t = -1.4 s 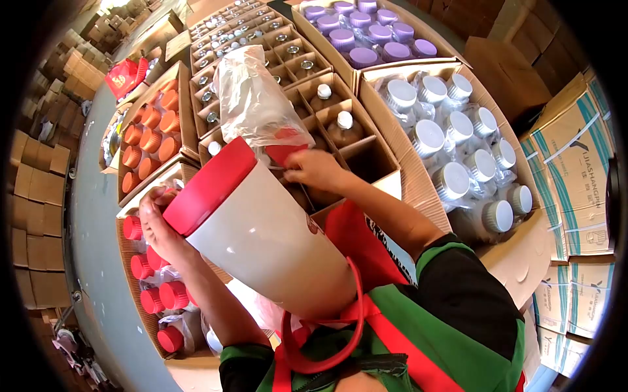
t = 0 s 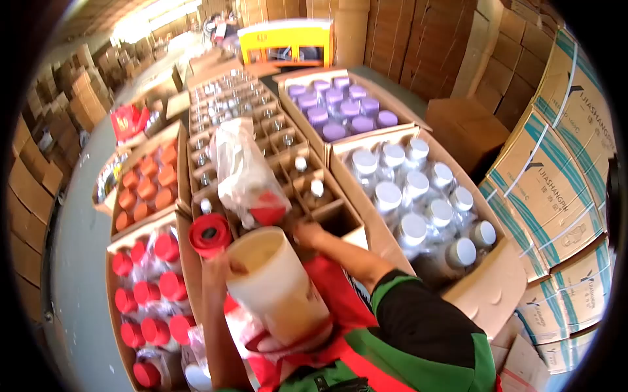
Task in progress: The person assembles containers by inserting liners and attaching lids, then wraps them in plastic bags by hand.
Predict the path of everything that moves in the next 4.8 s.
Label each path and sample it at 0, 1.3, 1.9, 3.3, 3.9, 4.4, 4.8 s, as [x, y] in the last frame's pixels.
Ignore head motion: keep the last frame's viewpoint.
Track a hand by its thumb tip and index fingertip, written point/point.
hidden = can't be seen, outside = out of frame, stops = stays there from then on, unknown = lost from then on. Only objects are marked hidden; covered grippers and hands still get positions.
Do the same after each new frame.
red round base lid: [210, 235] hidden [207, 235] [215, 211] [200, 199] [242, 253] [254, 244]
silver glass liner: [297, 230] [176, 205] [245, 267] [251, 263] [251, 263] [251, 263] hidden
left hand: [221, 252]/[241, 270] [101, 186]/[126, 165] [205, 255]/[194, 250] [221, 298]/[175, 268] [222, 258]/[183, 219] [243, 279]/[219, 244] [262, 270]/[233, 244]
right hand: [298, 238]/[295, 234] [248, 292]/[208, 183] [257, 274]/[237, 247] [220, 250]/[199, 193] [274, 158]/[241, 193] [257, 220]/[255, 230] [281, 195]/[271, 226]

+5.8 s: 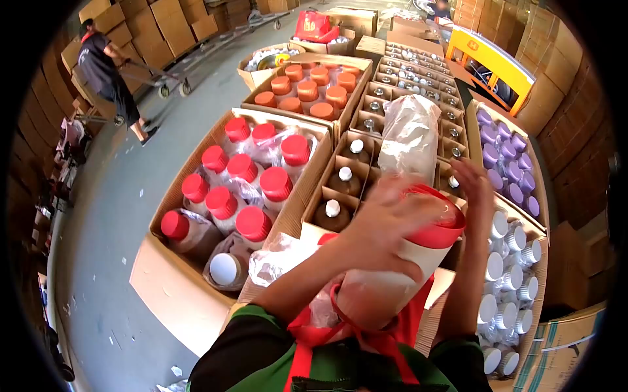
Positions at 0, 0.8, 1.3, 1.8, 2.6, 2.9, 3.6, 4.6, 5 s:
white flask shell with red handle: [388, 274] [391, 286] [381, 293] [381, 293] [381, 293] [374, 302] [371, 271] [469, 375] [492, 332]
red round base lid: [432, 216] [427, 231] [417, 238] [417, 238] [417, 238] [408, 243] [338, 219] [445, 329] [467, 352]
clear plastic bag: [285, 263] [312, 281] [289, 148] [385, 173] [415, 186] [397, 255] [362, 251] [462, 376] [490, 341]
left hand: [417, 269]/[444, 208] [307, 277]/[303, 263] [272, 117]/[288, 115] [370, 135]/[374, 147] [359, 177]/[363, 181] [354, 345]/[360, 337] [315, 272]/[308, 249] [467, 364]/[463, 382] [443, 306]/[448, 316]
right hand: [485, 170]/[462, 162] [477, 235]/[447, 232] [501, 208]/[462, 201] [402, 162]/[398, 158] [451, 197]/[446, 191] [428, 275]/[431, 261] [376, 317]/[385, 281] [453, 391]/[475, 387] [508, 349]/[510, 339]

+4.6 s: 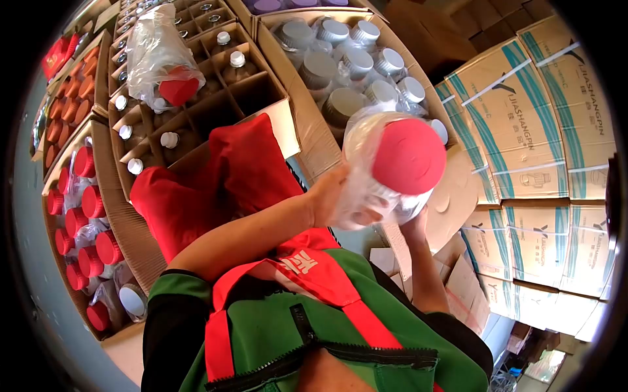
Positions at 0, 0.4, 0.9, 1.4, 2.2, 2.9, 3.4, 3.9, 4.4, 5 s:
white flask shell with red handle: [385, 174] [372, 117] [375, 160] stops
red round base lid: [308, 155] [368, 155] hidden hidden hidden hidden hidden hidden hidden hidden
clear plastic bag: [378, 181] [381, 126] [379, 151] stops
white flask shell with grey handle: [341, 110] [341, 110] [341, 110] [348, 108] [160, 134] [71, 192] [149, 205] [171, 284] [160, 176] [121, 169]
grey round base lid: hidden hidden hidden hidden [46, 155] [73, 177] [99, 195] [80, 213] [128, 121] [100, 116]
clear plastic bag: [337, 125] [337, 125] [337, 125] [342, 118] [124, 129] [27, 184] [60, 185] [56, 201] [54, 211] [54, 211]
left hand: [362, 167]/[382, 188] [257, 140]/[280, 142] [146, 198]/[159, 183] [163, 197]/[176, 185] [56, 182]/[58, 163] unknown
right hand: [394, 201]/[414, 179] [414, 120]/[407, 111] [410, 93]/[408, 83] [343, 105]/[352, 78] [245, 184]/[260, 96] [188, 104]/[170, 125] [147, 125]/[131, 148] [126, 284]/[83, 237] [118, 109]/[130, 106] [89, 144]/[96, 119]

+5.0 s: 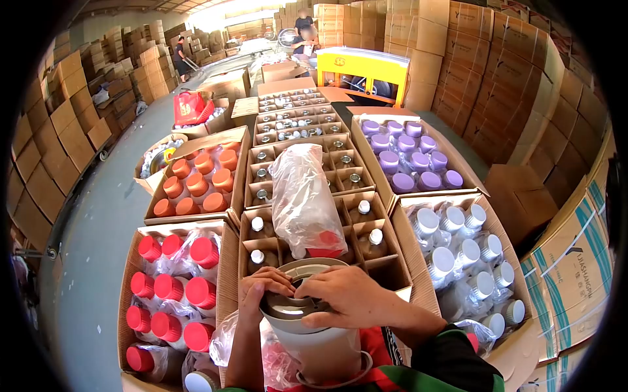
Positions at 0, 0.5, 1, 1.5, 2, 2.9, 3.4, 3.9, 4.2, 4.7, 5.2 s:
white flask shell with grey handle: [322, 348] [319, 341] [323, 337] [321, 335] [327, 367] [326, 357] [328, 353] [323, 351] [324, 351] [328, 341] [327, 342]
grey round base lid: [306, 294] [306, 293] [312, 290] [310, 293] [317, 316] [309, 307] [316, 302] [312, 300] [310, 299] stops
left hand: [261, 282]/[291, 291] [268, 291]/[291, 292] [254, 274]/[299, 270] [228, 284]/[276, 256] [245, 263]/[297, 259] [263, 259]/[296, 281] [270, 257]/[302, 279] [266, 256]/[295, 277] [264, 258]/[295, 276] [253, 271]/[287, 274] [253, 271]/[284, 275]
right hand: [303, 323]/[303, 296] [316, 306]/[308, 289] [323, 289]/[318, 278] [336, 254]/[326, 255] outside/[347, 351] [310, 340]/[313, 320] [311, 329]/[318, 310] [305, 326]/[315, 305] [302, 325]/[311, 305] [327, 289]/[322, 287] [335, 279]/[327, 283]

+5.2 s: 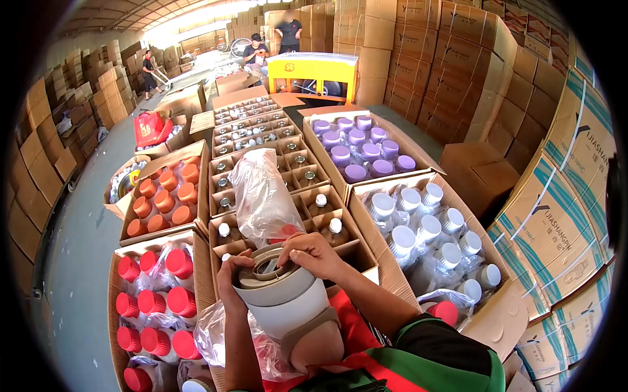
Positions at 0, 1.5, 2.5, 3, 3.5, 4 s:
grey round base lid: [272, 274] [268, 275] [222, 246] [221, 258] stops
silver glass liner: [335, 233] [335, 233] [330, 230] [333, 234] [314, 189] [237, 239]
left hand: [221, 261]/[248, 262] [216, 236]/[245, 240] [228, 248]/[222, 242] [224, 270]/[225, 267] [257, 237]/[260, 228] [206, 233]/[230, 211]
right hand: [289, 255]/[284, 261] [271, 310]/[254, 285] [327, 236]/[327, 234] [330, 236]/[335, 221] [325, 182]/[319, 158] [255, 274]/[232, 248]

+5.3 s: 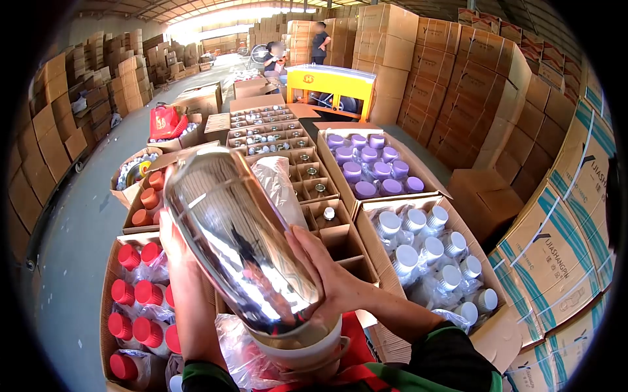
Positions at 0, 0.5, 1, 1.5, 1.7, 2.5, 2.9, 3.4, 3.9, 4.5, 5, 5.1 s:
white flask shell with grey handle: [304, 353] [304, 353] [307, 347] [302, 337] stops
grey round base lid: [227, 258] [227, 258] [227, 258] [227, 258] [227, 258] [260, 275] [261, 269] [266, 270] [250, 235] [299, 237] [300, 221] [297, 219]
silver glass liner: [245, 240] [280, 284] [303, 322] [288, 307] [286, 301] [292, 311] [298, 311] [299, 307] [310, 310] stops
left hand: [163, 207]/[182, 184] [242, 316]/[238, 241] [262, 337]/[270, 278] [212, 270]/[213, 271] [220, 272]/[223, 277] [245, 262]/[242, 257] [251, 278]/[242, 268] [252, 280]/[250, 274] [228, 248]/[189, 204] [294, 306]/[269, 257] [309, 282]/[293, 244] [293, 274]/[279, 237]
right hand: [305, 320]/[297, 228] [312, 320]/[317, 227] [324, 321]/[285, 307] [296, 315]/[269, 296] [289, 310]/[268, 292] [285, 301]/[273, 287] [291, 300]/[279, 287] [288, 298]/[279, 286] [267, 260]/[247, 214] [274, 255]/[276, 199] [285, 230]/[284, 193] [312, 205]/[281, 206]

